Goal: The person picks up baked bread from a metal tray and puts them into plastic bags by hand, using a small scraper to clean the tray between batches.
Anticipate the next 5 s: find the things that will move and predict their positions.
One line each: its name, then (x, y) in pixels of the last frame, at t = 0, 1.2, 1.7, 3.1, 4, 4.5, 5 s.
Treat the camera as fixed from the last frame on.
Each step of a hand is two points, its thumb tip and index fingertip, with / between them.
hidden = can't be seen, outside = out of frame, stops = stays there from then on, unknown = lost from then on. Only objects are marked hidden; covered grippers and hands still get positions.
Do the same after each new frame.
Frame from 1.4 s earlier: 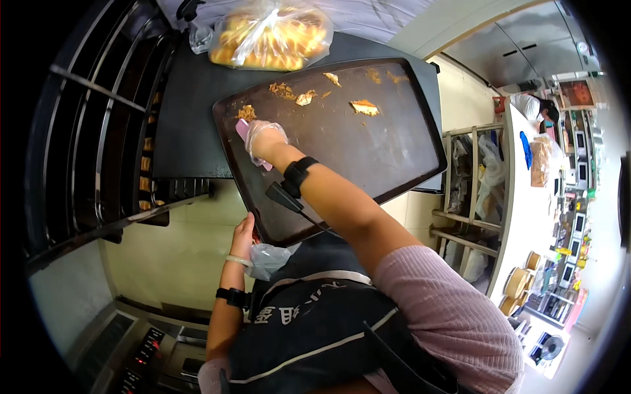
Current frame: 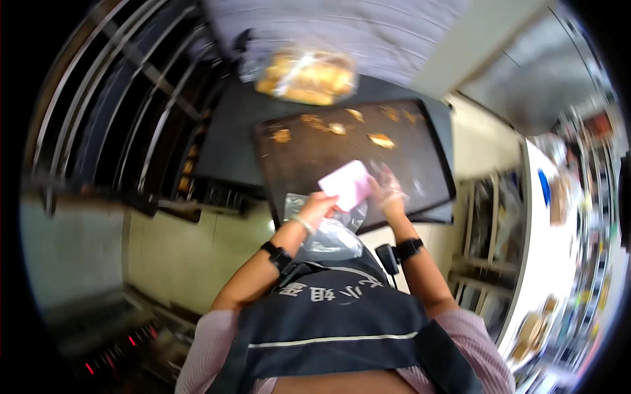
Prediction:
pink plastic scraper: (345, 184) (374, 181) (374, 181) hidden hidden (451, 231) (328, 242)
dark metal baking tray: hidden (195, 193) (189, 211) (288, 259) (351, 170) (356, 169) (361, 173)
clear plastic bag: (325, 227) (236, 223) (220, 267) (247, 379) (273, 290) (273, 259) (278, 277)
long golden bread loaf: hidden (190, 199) (174, 246) (226, 356) (288, 212) (311, 222) (312, 219)
long golden bread loaf: hidden hidden (181, 224) (230, 306) (305, 179) (323, 187) (343, 195)
long golden bread loaf: hidden hidden (174, 210) (256, 302) (346, 162) (358, 167) (354, 171)
long golden bread loaf: hidden hidden (192, 187) (279, 245) (361, 149) (373, 151) (382, 152)
long golden bread loaf: hidden hidden (196, 168) (314, 202) (389, 130) (395, 129) (398, 128)
long golden bread loaf: hidden hidden hidden (342, 170) (406, 119) (410, 117) (411, 114)
left hand: (336, 196)/(339, 203) (210, 209)/(209, 209) (191, 258)/(194, 258) (218, 339)/(221, 336) (264, 235)/(265, 231) (297, 250)/(301, 252) (303, 263)/(308, 268)
right hand: (370, 180)/(378, 168) (284, 246)/(280, 241) (224, 218)/(229, 220) (366, 283)/(364, 272) (365, 198)/(356, 199) (446, 228)/(448, 228) (348, 253)/(340, 242)

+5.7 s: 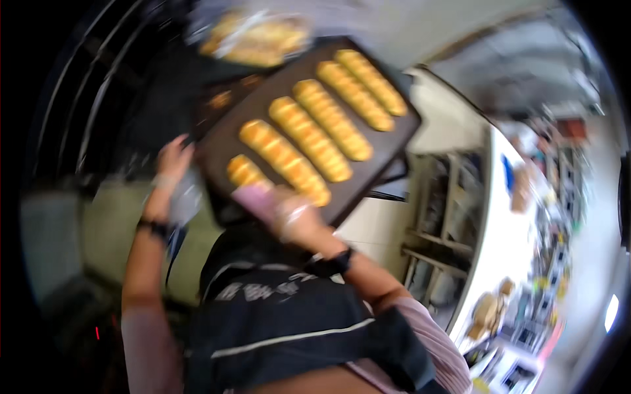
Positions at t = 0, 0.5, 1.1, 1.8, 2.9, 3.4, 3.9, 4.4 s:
pink plastic scraper: (256, 201) (262, 164) (307, 180) (289, 173) (334, 80) (360, 103) (341, 96) (374, 107)
dark metal baking tray: (311, 135) (307, 139) (301, 140) (299, 136) (315, 118) (316, 113) (314, 105) (310, 102)
clear plastic bag: (183, 197) (191, 188) (192, 183) (191, 183) (188, 186) (192, 185) (192, 187) (193, 191)
long golden bread loaf: (286, 163) (286, 163) (294, 152) (269, 177) (282, 167) stops
long golden bread loaf: (355, 96) (355, 96) (355, 96) (355, 96) (365, 93) (367, 85) (318, 101) (311, 100)
left hand: (184, 149)/(180, 141) (211, 133)/(208, 142) (219, 136)/(216, 146) (215, 136)/(212, 146) (212, 142)/(203, 150) stops
right hand: (275, 211)/(275, 206) (265, 180)/(264, 167) (302, 192)/(307, 182) (292, 170)/(296, 168) (330, 90)/(336, 86) (360, 111)/(364, 110) (348, 100)/(353, 101) (373, 117)/(376, 111)

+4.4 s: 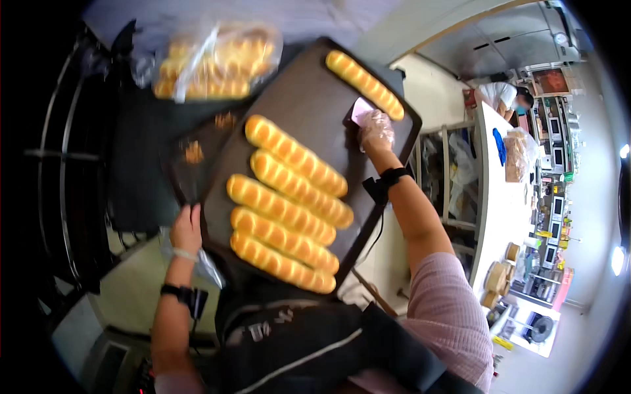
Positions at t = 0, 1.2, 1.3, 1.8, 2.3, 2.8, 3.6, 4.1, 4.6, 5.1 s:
pink plastic scraper: (364, 112) (296, 246) (292, 260) stops
dark metal baking tray: (308, 163) (321, 176) stops
clear plastic bag: (197, 261) (187, 256) (168, 262) (225, 229) (302, 248) (380, 239) (227, 246) (227, 275) (245, 274) (269, 241)
left hand: (198, 206)/(193, 213) (168, 199)/(170, 195) (140, 207)/(148, 204) (128, 242)/(147, 202) (267, 242)/(286, 237) (275, 274)/(282, 289) (248, 240)/(251, 239) (246, 256)/(238, 258) (261, 269)/(262, 267) (180, 244)/(181, 240)
right hand: (366, 126)/(367, 116) (297, 241)/(312, 218) (246, 270)/(258, 225) (306, 183)/(293, 174) (354, 259)/(336, 237) (396, 246)/(398, 220) (343, 262)/(354, 244) (266, 282)/(263, 269) (286, 270)/(282, 259) (349, 230)/(344, 229)

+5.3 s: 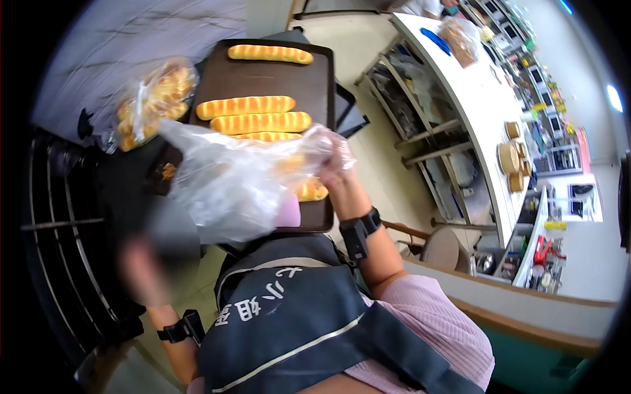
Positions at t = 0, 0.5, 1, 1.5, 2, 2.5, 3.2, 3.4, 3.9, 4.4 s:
clear plastic bag: (237, 182) (217, 200) (164, 270) (167, 257) (175, 215) (186, 213) (194, 207) (188, 218) (157, 230) (150, 242)
long golden bread loaf: (260, 123) (260, 123) (260, 123) (260, 123) (260, 123) (260, 123) (261, 107) (269, 114) (244, 182) (221, 247)
long golden bread loaf: (246, 105) (246, 105) (246, 105) (246, 105) (246, 105) (246, 105) (252, 88) (259, 92) (294, 163) (239, 246)
long golden bread loaf: (270, 53) (270, 53) (270, 53) (268, 70) (216, 219) (188, 202) (190, 201) (182, 208) hidden hidden
left hand: (137, 244)/(137, 241) (186, 218)/(175, 202) (115, 320)/(114, 310) (112, 298)/(111, 286) (96, 257)/(104, 231) (127, 259)/(139, 235) (228, 302)/(218, 291) (221, 275)/(220, 273) (157, 287)/(145, 266) (181, 296)/(160, 242)
right hand: (321, 127)/(316, 132) (221, 166)/(221, 171) (221, 114)/(222, 99) (272, 81)/(281, 73) (236, 206)/(233, 231) (213, 144)/(210, 153) (264, 115)/(257, 87) (273, 121)/(274, 97) (304, 142)/(274, 165) (220, 209)/(212, 227)

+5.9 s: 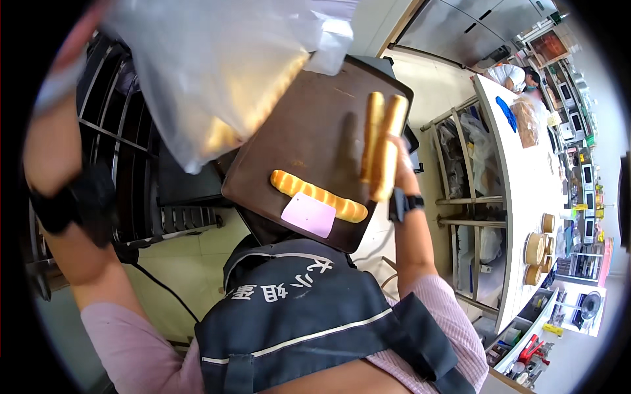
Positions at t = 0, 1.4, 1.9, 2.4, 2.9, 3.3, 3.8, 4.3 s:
clear plastic bag: (227, 74) (243, 157) (253, 152) (252, 155) (243, 177) (259, 177) (238, 187) (256, 172)
long golden bread loaf: (319, 196) (314, 203) (322, 238) (266, 169) (252, 202) hidden hidden hidden
right hand: (388, 136)/(372, 135) (348, 217)/(347, 200) (380, 257)/(350, 246) (336, 173)/(340, 134) (365, 167)/(351, 142) (300, 193)/(296, 182) (317, 152)/(308, 144) (294, 212)/(288, 170)

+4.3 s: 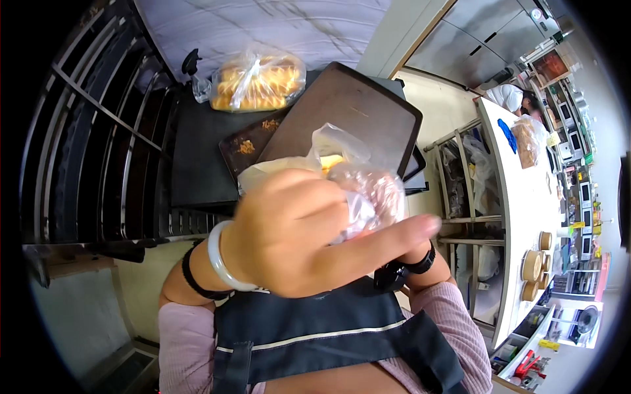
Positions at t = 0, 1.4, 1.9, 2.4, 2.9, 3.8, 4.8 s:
clear plastic bag: (315, 172) (308, 198) (306, 193) (283, 192) (291, 190) (309, 197) (388, 269)
left hand: (344, 240)/(371, 188) (311, 185)/(319, 177) (251, 197)/(251, 203) (331, 191)/(332, 187) (311, 210)/(317, 203) (251, 168)/(256, 164) (237, 57)/(237, 52)
right hand: (339, 212)/(337, 175) (316, 192)/(310, 172) (374, 185)/(380, 188) (315, 202)/(314, 171) (341, 209)/(334, 196) (309, 207)/(309, 195) (416, 261)/(421, 258)

